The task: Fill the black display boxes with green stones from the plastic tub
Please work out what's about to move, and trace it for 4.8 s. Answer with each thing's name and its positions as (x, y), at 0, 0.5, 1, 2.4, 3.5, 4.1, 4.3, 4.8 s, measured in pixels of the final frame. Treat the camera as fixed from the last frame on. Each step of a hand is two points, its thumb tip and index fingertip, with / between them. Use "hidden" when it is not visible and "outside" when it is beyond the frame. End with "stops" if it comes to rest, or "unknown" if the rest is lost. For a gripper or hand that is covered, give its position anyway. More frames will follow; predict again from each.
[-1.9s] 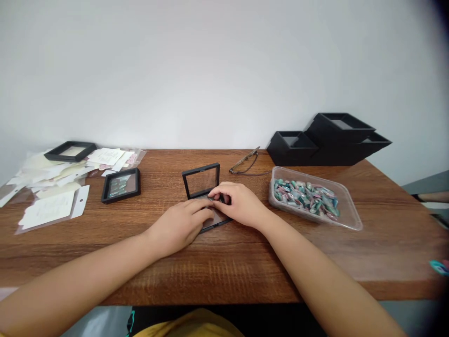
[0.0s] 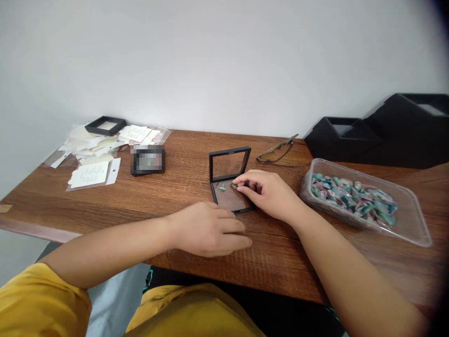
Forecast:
left hand: (236, 244)/(247, 240) (230, 200)/(227, 193) (220, 193)/(217, 194) (218, 191)/(213, 189) (216, 188)/(211, 188) (217, 188)/(212, 184) (217, 189)/(215, 185) (219, 190)/(216, 187)

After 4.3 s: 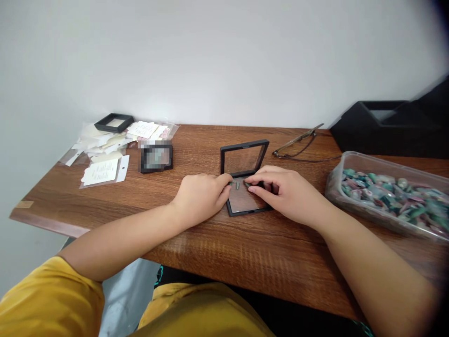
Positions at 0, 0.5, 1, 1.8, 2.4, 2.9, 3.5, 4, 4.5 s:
small green stone: hidden hidden hidden hidden hidden hidden hidden (344, 172) (405, 147)
left hand: (229, 187)/(226, 182) (230, 187)/(227, 184) (232, 188)/(231, 183) (232, 188)/(231, 185) (237, 191)/(230, 182) (240, 197)/(232, 190) (253, 222)/(249, 212) (252, 223)/(250, 216) (254, 227)/(253, 220)
right hand: (251, 187)/(244, 185) (250, 187)/(243, 185) (251, 188)/(245, 185) (248, 187)/(244, 185) (251, 188)/(251, 190) (248, 192)/(243, 195) (382, 160)/(391, 166) (350, 173)/(351, 176) (395, 147)/(385, 145)

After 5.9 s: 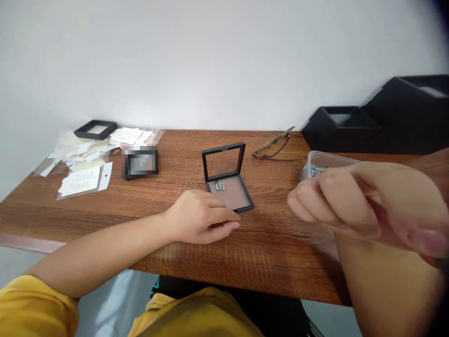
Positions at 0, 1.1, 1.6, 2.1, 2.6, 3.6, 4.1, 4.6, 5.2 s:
small green stone: hidden (231, 196) (232, 192) (227, 191) (230, 185) stops
small green stone: hidden hidden hidden hidden hidden hidden hidden (319, 167) (337, 156)
left hand: (237, 225)/(237, 220) (233, 205)/(233, 191) (227, 199)/(226, 197) (225, 200)/(221, 200) (237, 242)/(228, 220) (239, 239)/(236, 215) (236, 228)/(235, 216) stops

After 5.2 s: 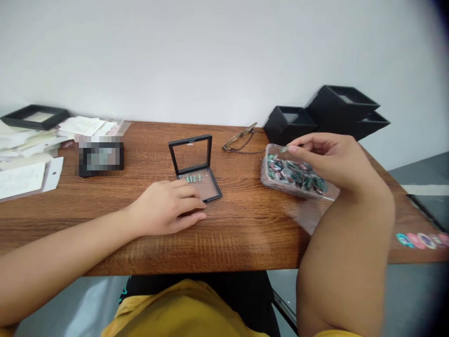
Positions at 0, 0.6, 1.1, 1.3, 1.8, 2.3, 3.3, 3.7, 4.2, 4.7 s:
small green stone: (284, 149) (294, 144) (299, 136) (299, 137) (295, 145) (292, 152) hidden hidden hidden hidden
small green stone: hidden hidden hidden hidden hidden hidden hidden hidden (286, 167) (295, 153)
right hand: (287, 150)/(288, 151) (301, 140)/(303, 147) (301, 137)/(302, 146) (299, 138)/(304, 153) unknown

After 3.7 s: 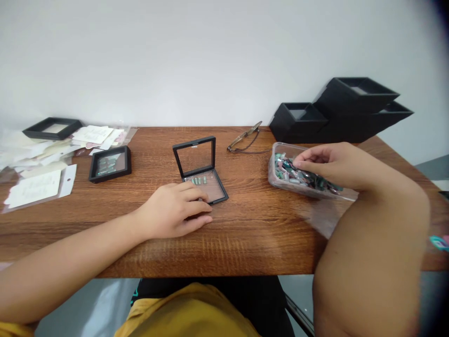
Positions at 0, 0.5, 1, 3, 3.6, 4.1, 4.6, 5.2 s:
small green stone: hidden (296, 166) (305, 151) hidden hidden hidden hidden hidden
small green stone: hidden hidden hidden (280, 162) (304, 145) (318, 141) hidden hidden
right hand: (297, 166)/(296, 169) (296, 168)/(301, 170) (308, 147)/(307, 149) (277, 166)/(284, 164) (293, 152)/(303, 150) (303, 146)/(304, 142) unknown

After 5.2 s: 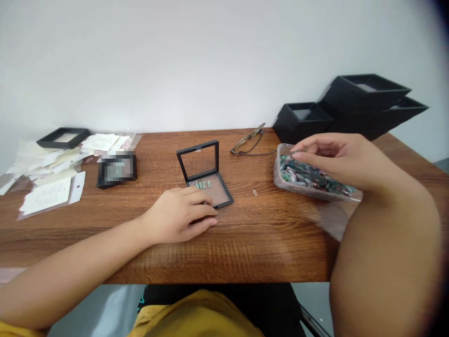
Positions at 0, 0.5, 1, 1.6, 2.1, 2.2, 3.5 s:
small green stone: (290, 155) (361, 153) (350, 168) (217, 188) (216, 198) (216, 198) (214, 191)
left hand: (214, 221)/(216, 215) (214, 222)/(215, 215) (215, 221)/(215, 215) (216, 223)/(210, 217) stops
right hand: (291, 157)/(293, 156) (340, 157)/(351, 160) (333, 173)/(336, 165) (224, 187)/(216, 190) (223, 188)/(214, 188) (219, 195)/(214, 189) (217, 194)/(220, 195)

